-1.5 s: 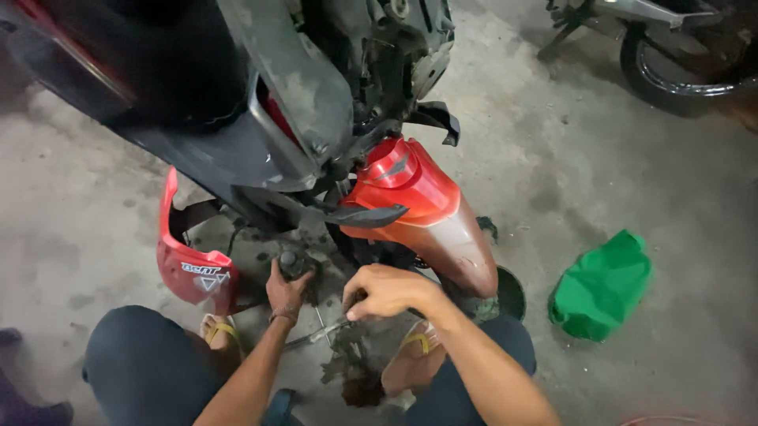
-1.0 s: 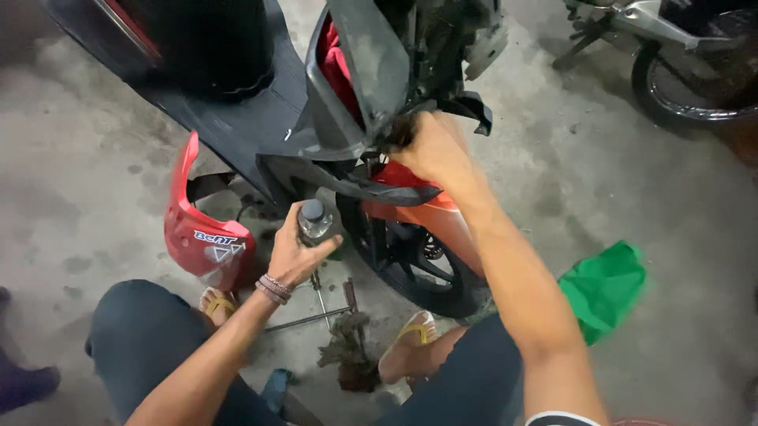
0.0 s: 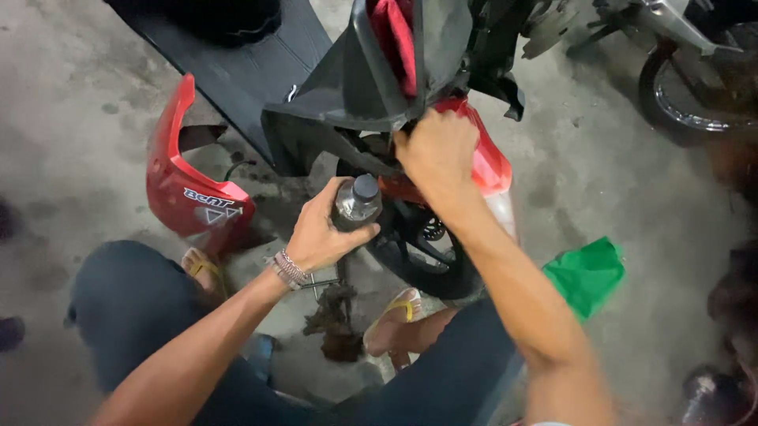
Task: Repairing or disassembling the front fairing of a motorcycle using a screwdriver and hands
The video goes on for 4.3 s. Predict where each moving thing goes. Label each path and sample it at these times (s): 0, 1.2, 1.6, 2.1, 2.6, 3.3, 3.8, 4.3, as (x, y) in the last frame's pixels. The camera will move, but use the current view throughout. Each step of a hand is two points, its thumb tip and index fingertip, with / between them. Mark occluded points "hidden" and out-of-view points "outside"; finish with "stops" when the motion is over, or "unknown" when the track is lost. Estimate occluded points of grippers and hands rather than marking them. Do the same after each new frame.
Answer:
small thin cleaning brush: hidden hidden (432, 112) (438, 121) (446, 131) (471, 123) (487, 118) (519, 85)
right hand: (402, 133)/(427, 134) (402, 133)/(420, 112) (422, 126)/(427, 118) (407, 123)/(412, 120) (432, 143)/(436, 129) (441, 129)/(436, 96) (470, 127)/(475, 120) (505, 83)/(515, 79)

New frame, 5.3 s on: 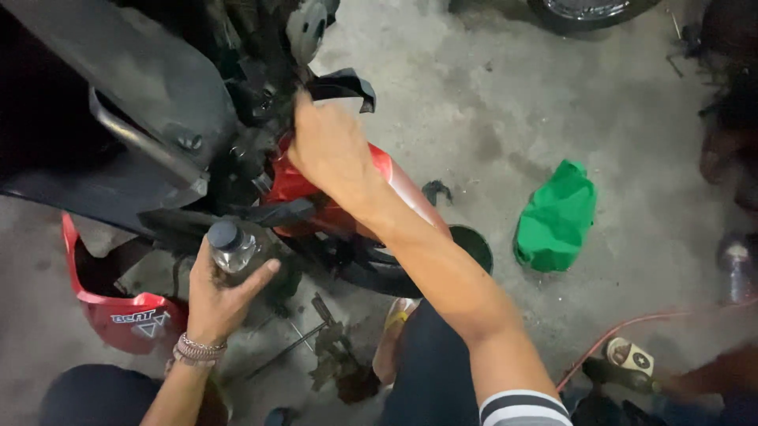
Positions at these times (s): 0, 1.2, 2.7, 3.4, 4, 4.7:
clear plastic bottle with dark cap: (235, 250) (243, 248) (252, 250) stops
small thin cleaning brush: (297, 80) (277, 105) (315, 62) (309, 57) (304, 53) (308, 75)
right hand: (301, 126)/(303, 106) (304, 131)/(316, 138) (296, 61)/(306, 51) (292, 30)/(308, 5) (297, 57)/(315, 58) (304, 70)/(326, 61)

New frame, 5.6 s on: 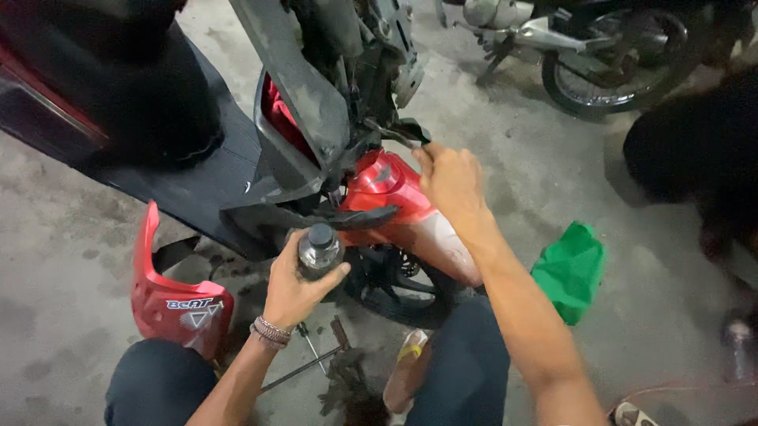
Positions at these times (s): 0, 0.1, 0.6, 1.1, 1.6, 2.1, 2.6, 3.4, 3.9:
small thin cleaning brush: (396, 136) (408, 121) (388, 149) (403, 162) (397, 110) (409, 80) (404, 71) (393, 130) (384, 114)
right hand: (417, 154)/(425, 159) (422, 138)/(430, 141) (405, 171)/(405, 176) (415, 172)/(415, 175) (417, 132)/(425, 125) (438, 94)/(446, 92) (429, 65)/(449, 61) (400, 160)/(402, 162) (384, 135)/(388, 134)

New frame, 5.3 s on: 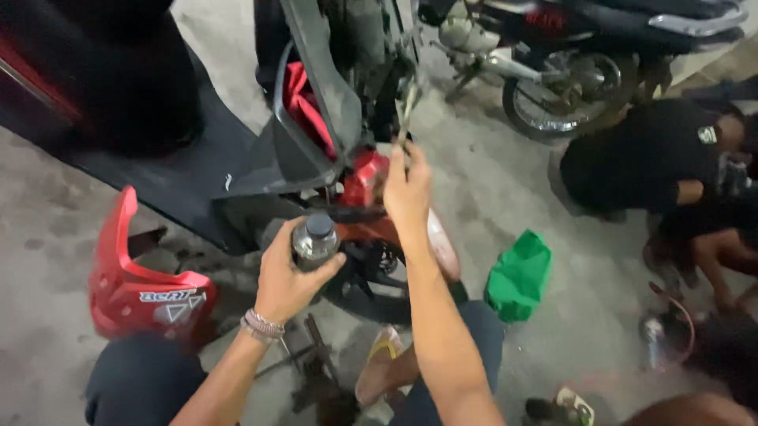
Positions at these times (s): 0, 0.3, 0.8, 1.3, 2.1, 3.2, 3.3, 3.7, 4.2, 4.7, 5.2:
clear plastic bottle with dark cap: (315, 240) (315, 239) (312, 238) (324, 238) (332, 240) stops
small thin cleaning brush: (406, 116) (388, 115) (410, 158) (401, 140) (432, 128) (417, 138) (416, 142) (407, 132) (413, 138) (427, 152) (405, 117)
left hand: (344, 260)/(311, 221) (343, 258)/(312, 220) (342, 260)/(308, 220) (346, 259)/(325, 223) stops
right hand: (397, 152)/(399, 148) (369, 153)/(374, 135) (416, 184)/(410, 178) (406, 163)/(403, 160) (434, 138)/(438, 136) (420, 159)/(422, 151) (417, 156)/(416, 155) (402, 137)/(402, 126) (418, 156)/(415, 154) (432, 166)/(436, 157) (409, 133)/(403, 144)

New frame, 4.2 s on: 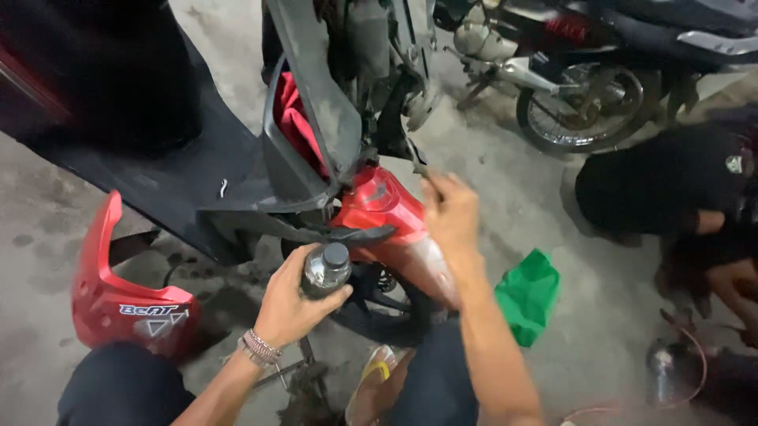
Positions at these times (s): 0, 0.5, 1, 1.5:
small thin cleaning brush: (420, 166) (434, 180) (414, 142) (410, 124)
right hand: (425, 184)/(422, 182) (439, 196)/(444, 186) (417, 159)/(410, 169) (413, 139)/(403, 143)

